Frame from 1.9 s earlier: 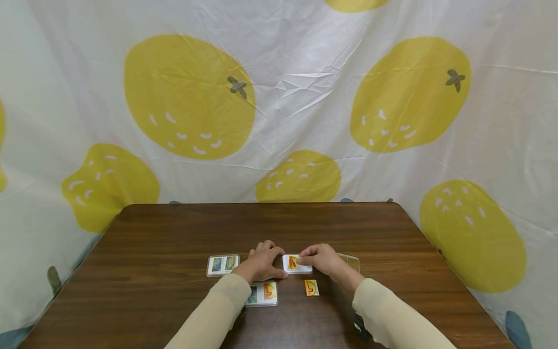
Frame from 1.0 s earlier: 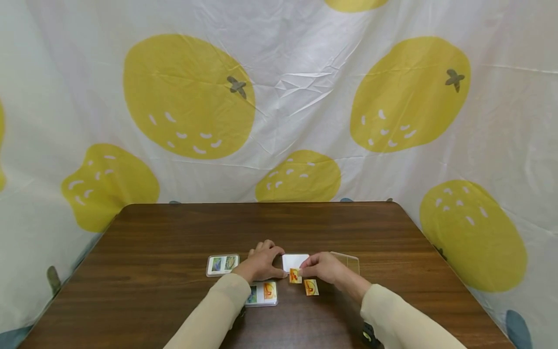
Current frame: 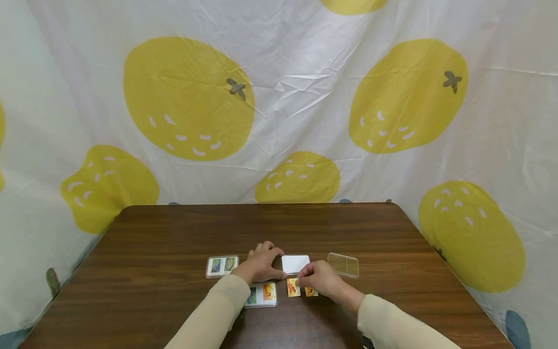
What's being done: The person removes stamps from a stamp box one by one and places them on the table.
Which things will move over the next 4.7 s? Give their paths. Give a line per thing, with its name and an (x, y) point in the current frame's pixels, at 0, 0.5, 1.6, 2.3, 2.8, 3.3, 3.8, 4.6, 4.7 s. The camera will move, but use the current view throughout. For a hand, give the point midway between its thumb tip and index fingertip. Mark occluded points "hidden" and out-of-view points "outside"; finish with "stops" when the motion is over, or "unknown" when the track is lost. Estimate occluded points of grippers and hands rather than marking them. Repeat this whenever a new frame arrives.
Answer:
right hand: (300, 277) (300, 277) (302, 273) (312, 259) (336, 250) (351, 255) (349, 259) stops

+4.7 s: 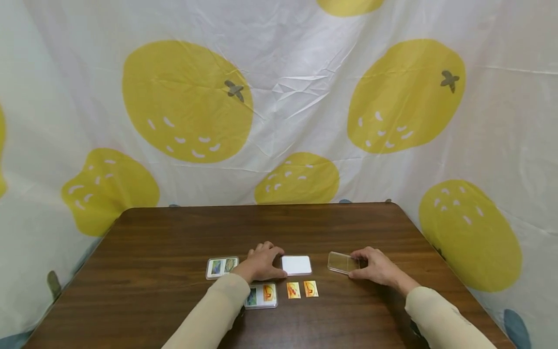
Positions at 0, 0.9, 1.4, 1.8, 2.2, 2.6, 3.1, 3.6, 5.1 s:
clear plastic stamp box lid: (343, 264) (318, 259) (307, 260) (301, 262) (297, 264) stops
left hand: (289, 258) (303, 252) (300, 253) (295, 255) (291, 257) stops
right hand: (349, 260) (325, 254) (315, 254) (310, 254) (306, 256) (304, 258) stops

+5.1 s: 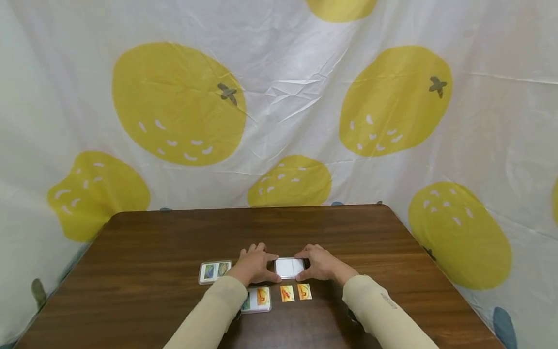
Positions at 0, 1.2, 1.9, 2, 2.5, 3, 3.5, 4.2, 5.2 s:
left hand: (283, 263) (282, 262) (279, 254) (278, 252) (269, 251) (261, 258) (250, 269) (245, 286) (244, 294)
right hand: (297, 263) (298, 261) (299, 258) (299, 257) (300, 251) (299, 257) (290, 267) (274, 280) (265, 289)

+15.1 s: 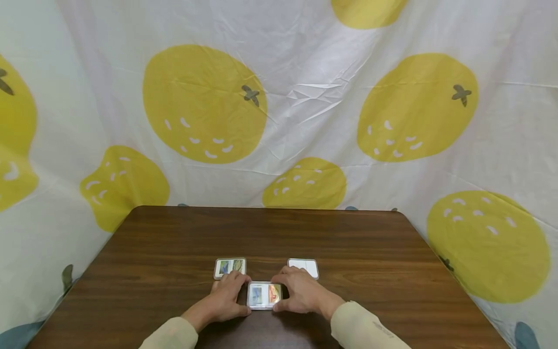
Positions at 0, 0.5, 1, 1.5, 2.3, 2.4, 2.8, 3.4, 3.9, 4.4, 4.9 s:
clear plastic stamp box lid: (265, 295) (267, 295) (266, 291) (270, 275) (267, 271) stops
right hand: (275, 288) (276, 288) (278, 284) (281, 269) (278, 265) (277, 264) (277, 262) (277, 259) (285, 262) (288, 270) (285, 279)

